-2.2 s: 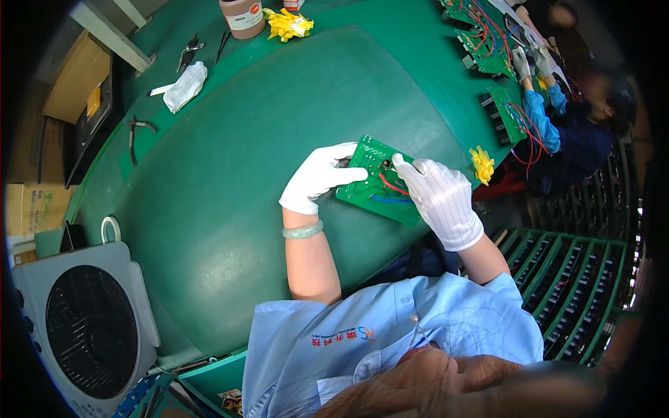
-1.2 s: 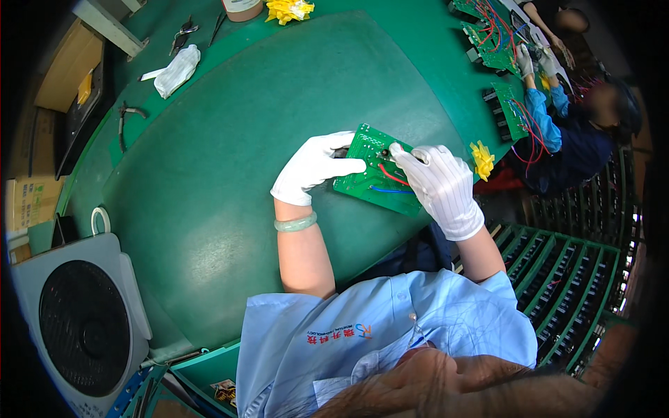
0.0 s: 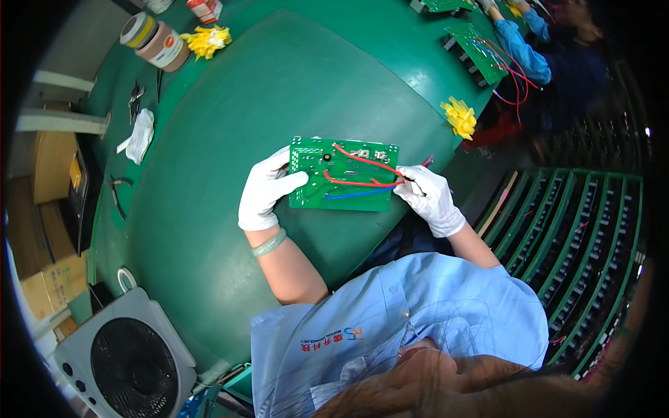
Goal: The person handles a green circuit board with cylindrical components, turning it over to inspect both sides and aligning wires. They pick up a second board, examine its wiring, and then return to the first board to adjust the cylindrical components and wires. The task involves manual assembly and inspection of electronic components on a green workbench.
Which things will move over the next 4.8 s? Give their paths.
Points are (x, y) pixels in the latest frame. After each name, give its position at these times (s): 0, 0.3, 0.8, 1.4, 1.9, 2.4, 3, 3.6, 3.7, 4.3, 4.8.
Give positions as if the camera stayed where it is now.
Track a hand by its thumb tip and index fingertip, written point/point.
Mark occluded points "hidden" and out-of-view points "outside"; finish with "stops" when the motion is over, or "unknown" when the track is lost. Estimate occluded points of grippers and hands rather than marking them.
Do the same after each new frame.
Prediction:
green circuit board with capacitors and wires: (343, 173) (338, 176) (339, 177) (338, 178) (338, 189) (335, 178) (350, 130) (435, 63) (434, 64) (450, 69) (461, 74)
small flat metal blade: (412, 186) (401, 185) hidden hidden hidden hidden hidden hidden hidden (463, 66) (456, 63)
left hand: (308, 178)/(311, 146) (303, 177)/(307, 147) (303, 170)/(307, 147) (302, 173)/(304, 147) (300, 191)/(307, 158) (292, 164)/(291, 143) (279, 138)/(285, 127) (278, 138)/(284, 126) unknown
right hand: (394, 190)/(400, 170) (390, 193)/(396, 171) (394, 190)/(394, 169) (387, 195)/(393, 170) (385, 203)/(394, 179) (390, 190)/(390, 173) (386, 112)/(396, 116) (470, 85)/(476, 90) (473, 89)/(478, 93) (461, 67)/(474, 54) (455, 68)/(471, 44)

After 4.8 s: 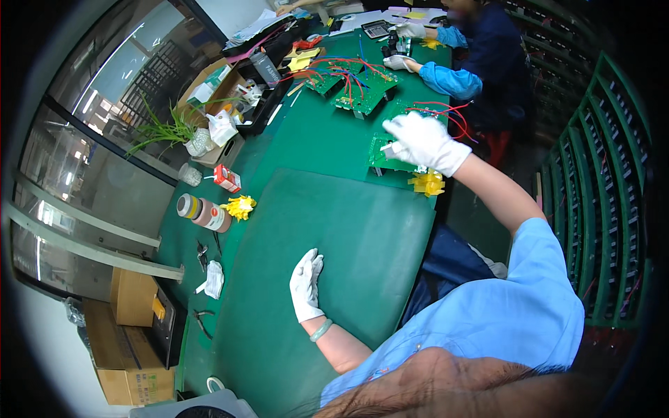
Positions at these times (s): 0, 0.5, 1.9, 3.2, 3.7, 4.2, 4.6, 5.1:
green circuit board with capacitors and wires: (398, 153) (393, 152) (382, 155) (389, 173) (392, 174) stops
small flat metal blade: (390, 148) (390, 168) (396, 121) (413, 127) (418, 126) (424, 123) stops
right hand: (390, 152)/(391, 125) (395, 169)/(386, 144) (386, 137)/(384, 138) (413, 159)/(399, 156) (407, 150)/(398, 153) (412, 145)/(404, 150) (414, 158)/(397, 156) (410, 148)/(402, 151)

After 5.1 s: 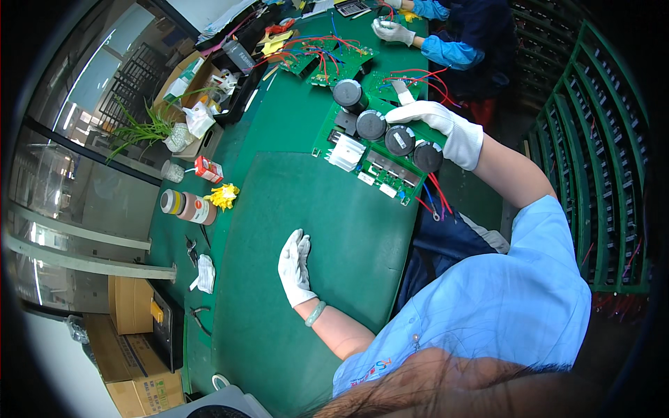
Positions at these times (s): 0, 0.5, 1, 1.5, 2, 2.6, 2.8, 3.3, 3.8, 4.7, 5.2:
green circuit board with capacitors and wires: (375, 143) (391, 117) (374, 109) (377, 120) (386, 106) stops
green circuit board with capacitors and wires: (337, 71) (337, 71) (337, 71) (337, 71) (337, 71) (337, 71) (334, 78) (339, 76) (311, 163) (345, 275) (346, 274)
small flat metal blade: (402, 92) (379, 111) (366, 122) (363, 134) (376, 120) hidden hidden hidden hidden (392, 223) (398, 229)
left hand: (292, 244)/(295, 234) (290, 245)/(295, 237) (291, 246)/(294, 237) (291, 243)/(296, 235) (292, 245)/(296, 237) (299, 243)/(302, 234) (299, 246)/(303, 237) (301, 243)/(305, 232) (294, 241)/(296, 231) (310, 294)/(302, 276) (323, 293)/(310, 274)
right hand: (389, 114)/(381, 118) (392, 111)/(391, 104) (378, 116)/(372, 99) (367, 138)/(364, 114) (380, 125)/(375, 102) (349, 69)/(344, 64) (337, 74)/(332, 64) (345, 72)/(340, 68) (320, 145)/(314, 148) (383, 232)/(367, 217) (392, 238)/(379, 222)

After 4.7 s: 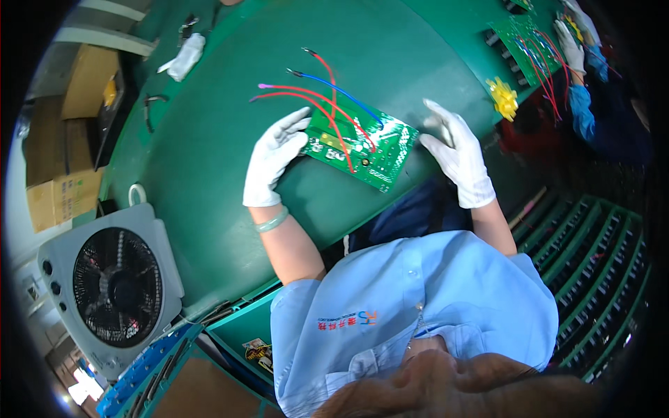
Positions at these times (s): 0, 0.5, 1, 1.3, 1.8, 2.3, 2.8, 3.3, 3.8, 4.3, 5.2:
small flat metal blade: (446, 135) (445, 145) (435, 136) (429, 158) (428, 158) (432, 168) (436, 180) (440, 192) (406, 153) (408, 151) hidden
strip of yellow tape: (334, 142) (334, 142) (334, 142) (334, 142) (334, 142) (334, 142) (334, 142) (334, 142) (334, 142) (334, 142) (361, 144)
left hand: (305, 138)/(305, 111) (321, 145)/(315, 113) (307, 151)/(304, 140) (310, 133)/(314, 137) (312, 129)/(315, 132) (294, 109)/(290, 83) (311, 153)/(309, 156) (327, 125)/(321, 114) (336, 127)/(331, 115) (337, 127)/(336, 117) (348, 126)/(346, 118)
right hand: (430, 135)/(428, 108) (432, 147)/(433, 123) (420, 134)/(416, 111) (416, 152)/(406, 133) (416, 157)/(409, 137) (403, 206)/(389, 190) (426, 136)/(416, 106) (449, 194)/(437, 173) (418, 162)/(426, 152) (418, 161)/(428, 150) (430, 146)/(391, 127)

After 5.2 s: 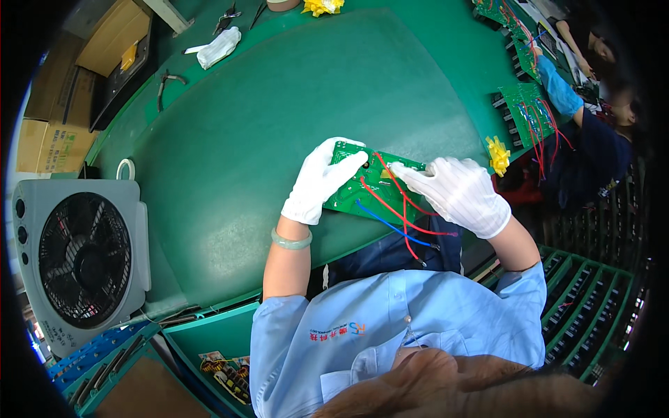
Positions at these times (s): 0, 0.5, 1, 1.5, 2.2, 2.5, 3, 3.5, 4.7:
green circuit board with capacitors and wires: (376, 184) (373, 184) (373, 189) (375, 189) (374, 188) (374, 187) (373, 188) (376, 186) (357, 180)
small flat metal blade: hidden hidden hidden (473, 200) (424, 213) (421, 214) (422, 213) (442, 188) hidden
strip of yellow tape: (389, 173) (500, 163) hidden hidden hidden hidden hidden hidden hidden
left hand: (362, 157)/(359, 150) (342, 139)/(353, 144) (336, 143)/(350, 149) (333, 139)/(353, 149) (339, 140)/(355, 151) (342, 141)/(355, 151) (340, 141)/(356, 149) (359, 154)/(356, 149) (335, 145)/(339, 143)
right hand: (434, 189)/(405, 166) (504, 171)/(507, 156) (496, 187)/(510, 166) (456, 197)/(467, 174) (408, 214)/(412, 194) (409, 215)/(409, 191) (419, 208)/(413, 187) (438, 185)/(439, 171) (408, 162)/(410, 155)

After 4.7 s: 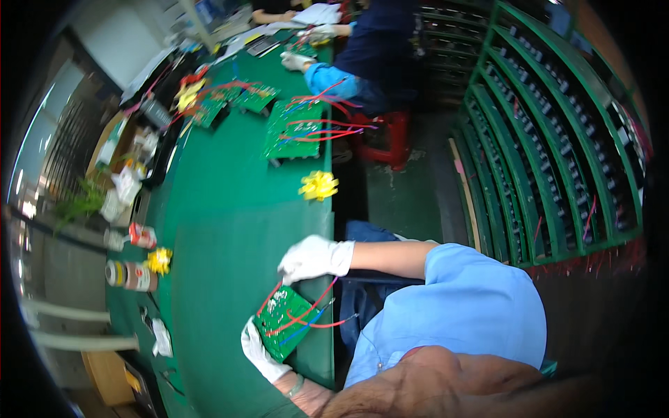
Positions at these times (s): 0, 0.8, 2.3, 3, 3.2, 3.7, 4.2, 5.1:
small flat metal blade: hidden (342, 316) (304, 296) (306, 296) (307, 296) (309, 295) (287, 318) (287, 316)
left hand: (251, 325)/(255, 318) (257, 317)/(261, 312) (265, 312)/(264, 307) (263, 313)/(264, 309) (263, 310)/(264, 307) (253, 316)/(254, 309) stops
right hand: (288, 280)/(287, 272) (340, 320)/(333, 320) (305, 309)/(287, 302) (308, 275)/(292, 281) (297, 252)/(284, 252) (313, 304)/(279, 294) (298, 315)/(284, 312) (298, 311)/(285, 309)

